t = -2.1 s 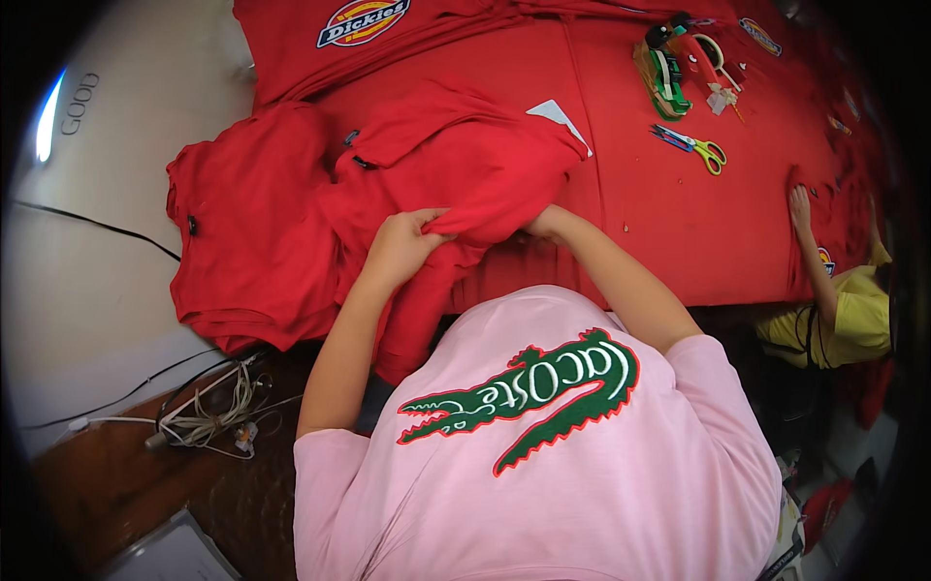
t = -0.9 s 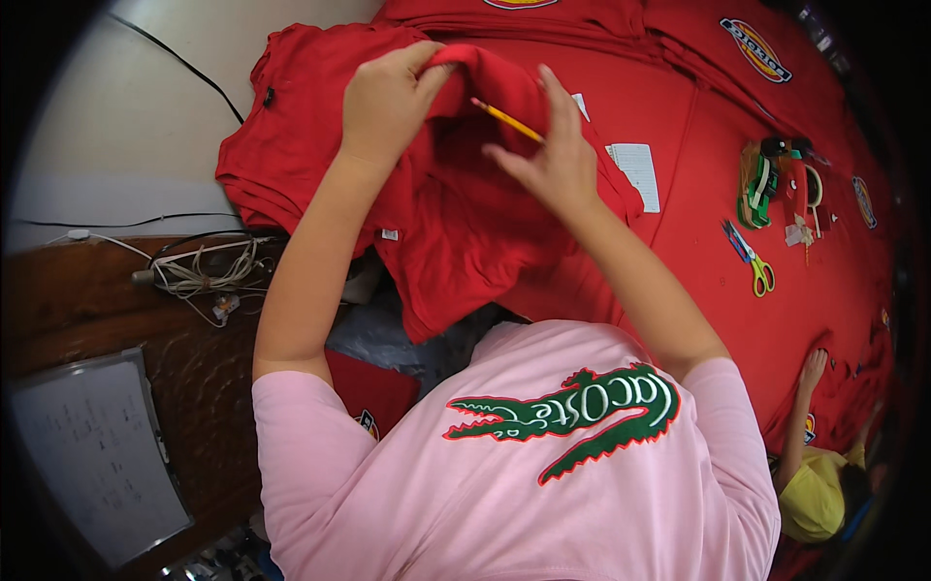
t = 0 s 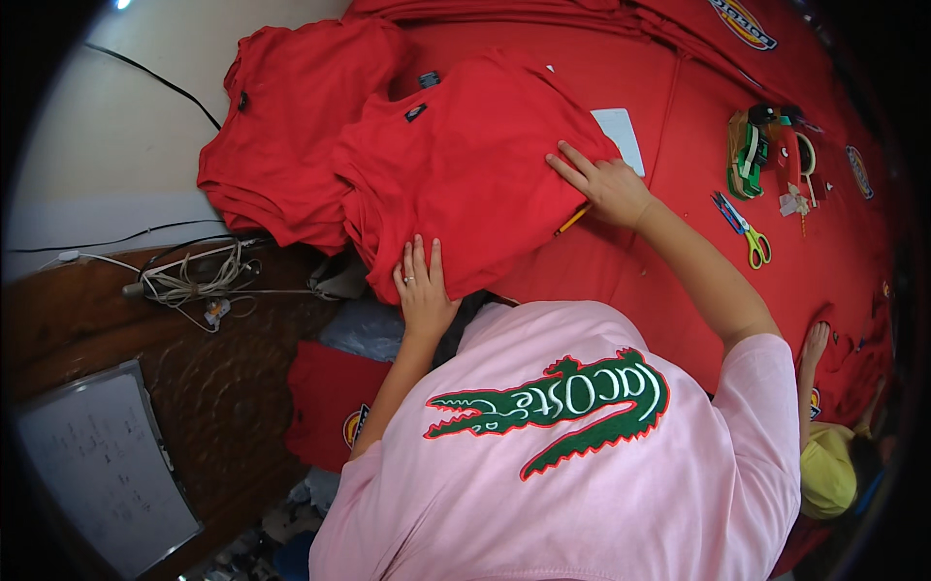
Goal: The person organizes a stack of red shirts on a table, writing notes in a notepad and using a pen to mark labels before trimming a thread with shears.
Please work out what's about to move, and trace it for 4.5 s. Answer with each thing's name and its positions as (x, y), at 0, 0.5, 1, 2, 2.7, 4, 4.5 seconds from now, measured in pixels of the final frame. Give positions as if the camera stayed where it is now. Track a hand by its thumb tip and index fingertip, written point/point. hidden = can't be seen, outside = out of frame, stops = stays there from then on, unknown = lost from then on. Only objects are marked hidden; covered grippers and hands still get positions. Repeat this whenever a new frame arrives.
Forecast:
thick stack of red shirts: (473, 174) (392, 148) (422, 188) (507, 185) stops
small spiral notepad: (618, 138) (618, 138) (618, 138) hidden hidden (678, 127) (692, 122)
yellow pencil: (575, 218) outside (568, 9) (666, 45) (620, 82) (729, 125) (741, 136)
left hand: (458, 288)/(437, 242) (272, 217)/(281, 178) (262, 208)/(282, 177) (507, 266)/(510, 244) (515, 260)/(516, 256) (434, 149)/(409, 127) (419, 141)/(405, 119)
right hand: (587, 199)/(556, 159) outside outside (667, 62)/(661, 53) (616, 102)/(607, 88) (712, 142)/(719, 128) (719, 145)/(722, 141)

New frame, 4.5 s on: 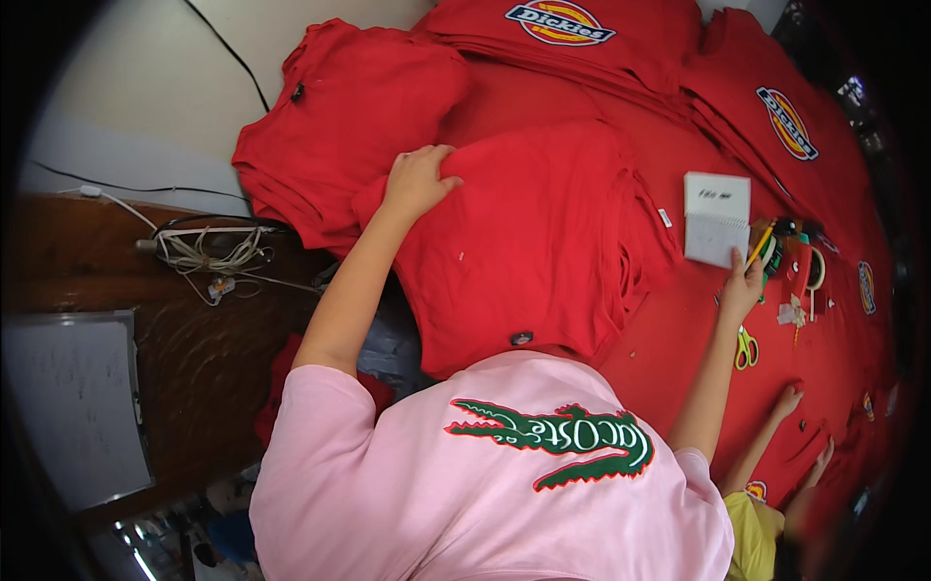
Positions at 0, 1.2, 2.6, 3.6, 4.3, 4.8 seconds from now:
small spiral notepad: (717, 221) (587, 206) (567, 180) stops
yellow pencil: (759, 245) (672, 230) (618, 210) (616, 217) (615, 216) (653, 199)
left hand: (458, 181)/(450, 156) (555, 217)/(587, 197) (558, 220)/(562, 177) stops
right hand: (735, 250)/(740, 246) (643, 242)/(635, 230) (565, 192)/(581, 212) (572, 193)/(583, 214) (574, 194)/(586, 213) (622, 183)/(630, 202)

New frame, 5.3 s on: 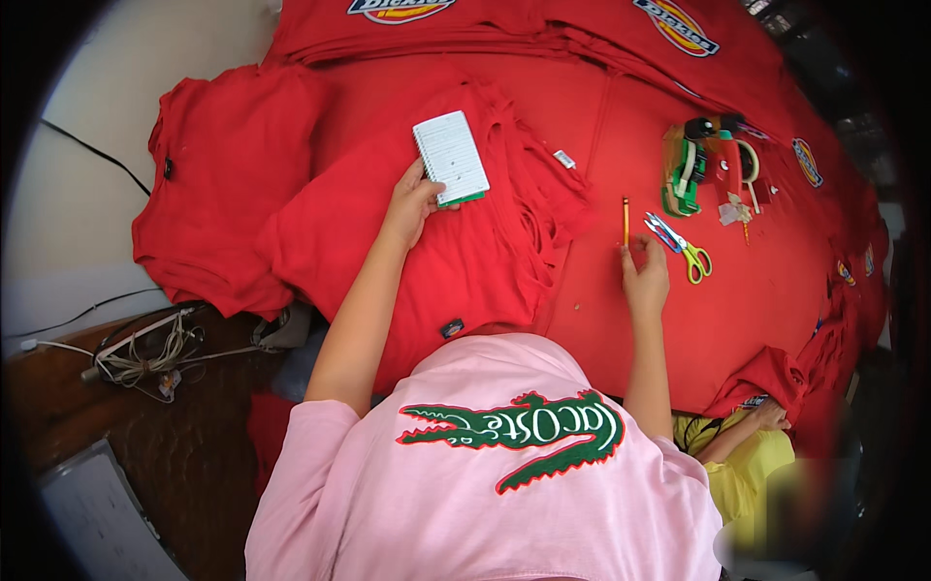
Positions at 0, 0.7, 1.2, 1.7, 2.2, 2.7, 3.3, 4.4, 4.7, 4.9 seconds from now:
thick stack of red shirts: (436, 232) (436, 232) (416, 245) (411, 254) (412, 231) (431, 235) (417, 274) (426, 196) (398, 204) (398, 204)
small spiral notepad: (451, 158) (631, 165) (625, 157) (625, 157) (625, 157) (625, 157) (625, 157) (625, 157) (625, 157) (633, 151)
yellow pencil: (626, 232) (622, 250) (622, 250) (622, 250) (622, 250) (622, 250) (622, 250) (628, 244) (612, 190) (601, 152)
left hand: (443, 185)/(444, 154) (417, 241)/(425, 220) (425, 341)/(418, 322) (492, 259)/(481, 253) (492, 292)/(498, 280) (354, 189)/(326, 160) (393, 344)/(392, 314) (332, 188)/(322, 147) (458, 222)/(467, 174) (479, 243)/(494, 188)
right hand: (627, 245)/(638, 238) (639, 175)/(650, 168) (544, 282)/(551, 286) (514, 232)/(508, 230) (544, 292)/(550, 291) (563, 290)/(564, 281) (479, 285)/(413, 231) (637, 231)/(649, 219) (618, 209)/(622, 195) (620, 166)/(608, 144)

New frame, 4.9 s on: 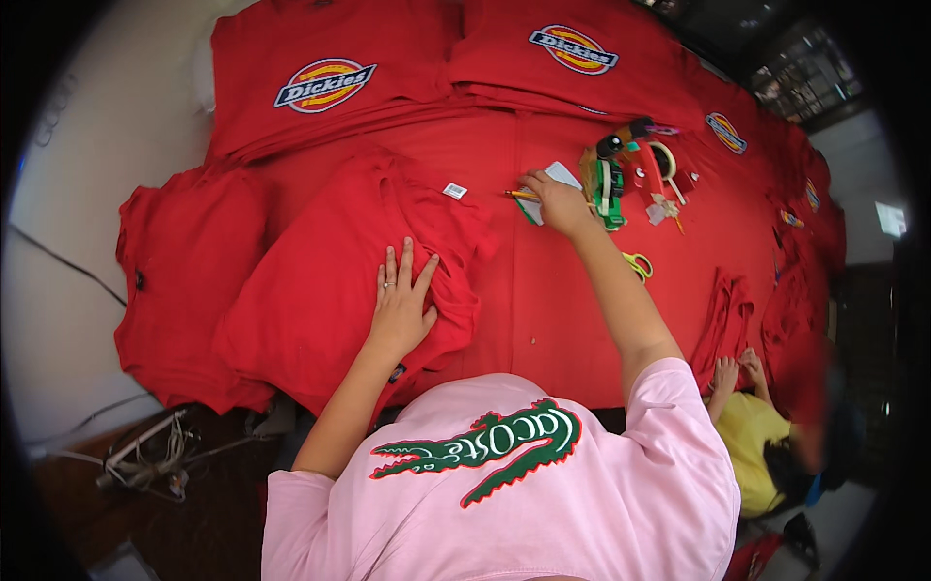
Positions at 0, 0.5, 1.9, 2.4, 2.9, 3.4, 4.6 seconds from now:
thick stack of red shirts: (349, 276) (349, 276) (349, 276) (349, 276) (349, 276) (363, 298) (380, 187)
small spiral notepad: (553, 186) (507, 287) hidden hidden hidden hidden hidden
yellow pencil: (524, 195) (516, 231) hidden hidden hidden hidden hidden
left hand: (431, 308)/(433, 257) (473, 362)/(438, 313) (237, 472)/(235, 464) outside (381, 524)/(387, 504) (280, 290)/(253, 264) (199, 284)/(192, 271)
right hand: (544, 203)/(529, 185) (521, 264)/(516, 250) (689, 278)/(683, 264) (640, 124)/(642, 125) (581, 201)/(584, 187) (552, 265)/(547, 252) (639, 222)/(644, 142)

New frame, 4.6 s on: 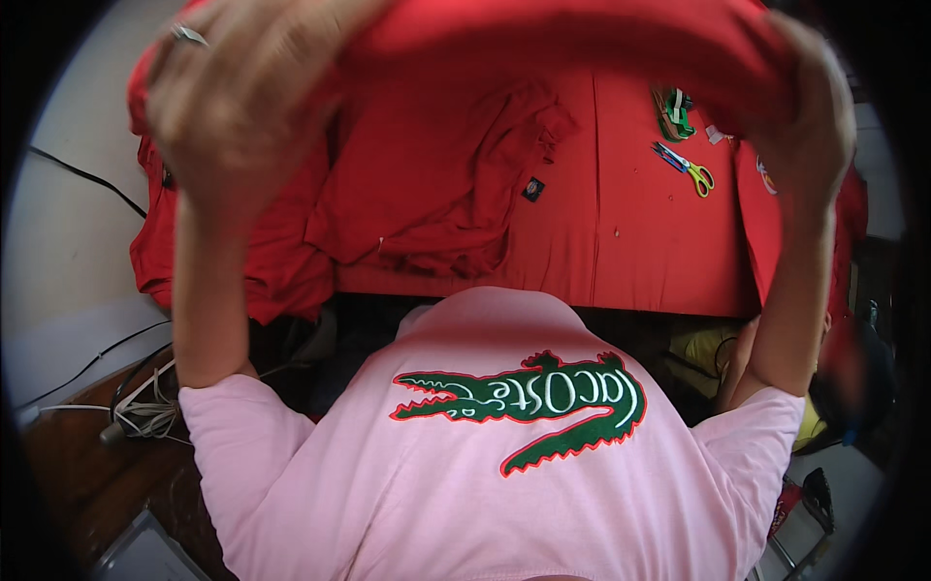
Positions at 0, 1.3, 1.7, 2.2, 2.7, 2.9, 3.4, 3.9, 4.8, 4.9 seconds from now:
thick stack of red shirts: (509, 36) (478, 193) (483, 194) (485, 197) (480, 182) (482, 184) (508, 279) (570, 484) (572, 510) (563, 505)
left hand: (346, 38)/outside (448, 151)/(439, 91) (433, 141)/(455, 117) (393, 193)/(393, 174) (417, 130)/(426, 98) (400, 167)/(402, 135) (394, 402)/(382, 406) outside (494, 346)/(508, 271) (450, 301)/(452, 254)
right hand: (759, 87)/(772, 29) (597, 153)/(597, 117) (615, 220)/(586, 183) (609, 154)/(581, 124) (575, 126)/(549, 90) (589, 166)/(568, 115) (722, 370)/(722, 335) (741, 580)/outside outside outside

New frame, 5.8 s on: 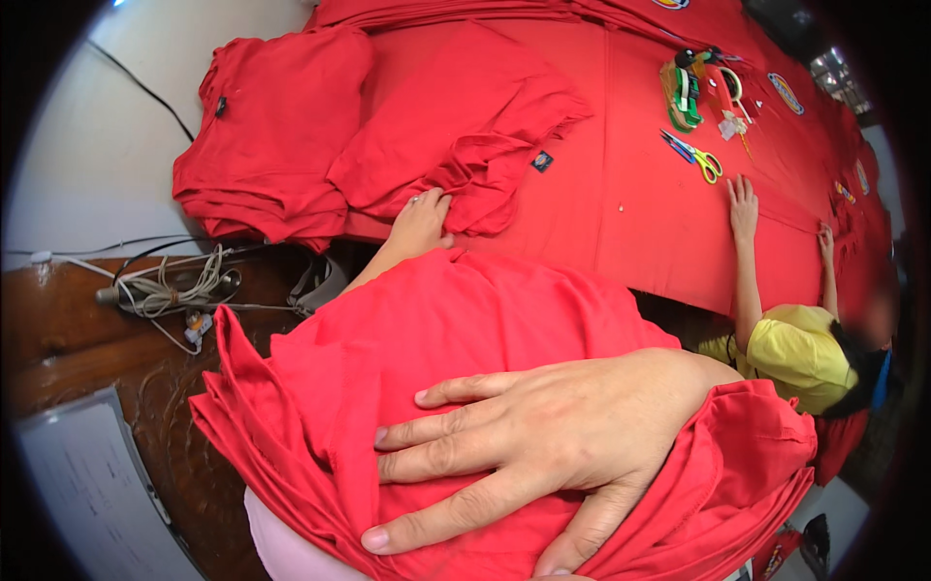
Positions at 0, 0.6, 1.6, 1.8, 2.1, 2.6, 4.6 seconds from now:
thick stack of red shirts: (480, 370) (492, 421) outside (568, 569) outside (603, 535) (593, 249)
thin stack of red shirts: (458, 128) (469, 117) (580, 388) (580, 393) (585, 470) hidden hidden
left hand: (445, 223)/(448, 202) (394, 52)/(419, 49) (358, 548)/(379, 534) (479, 442)/(508, 409) (386, 558)/(419, 545) (449, 553)/(540, 455) (437, 231)/(404, 198)
right hand: (547, 577)/(391, 530) (506, 572)/(389, 512) (767, 450)/(787, 435) (704, 481)/(702, 467) outside/(669, 577) outside/(692, 545) (751, 370)/(752, 306)

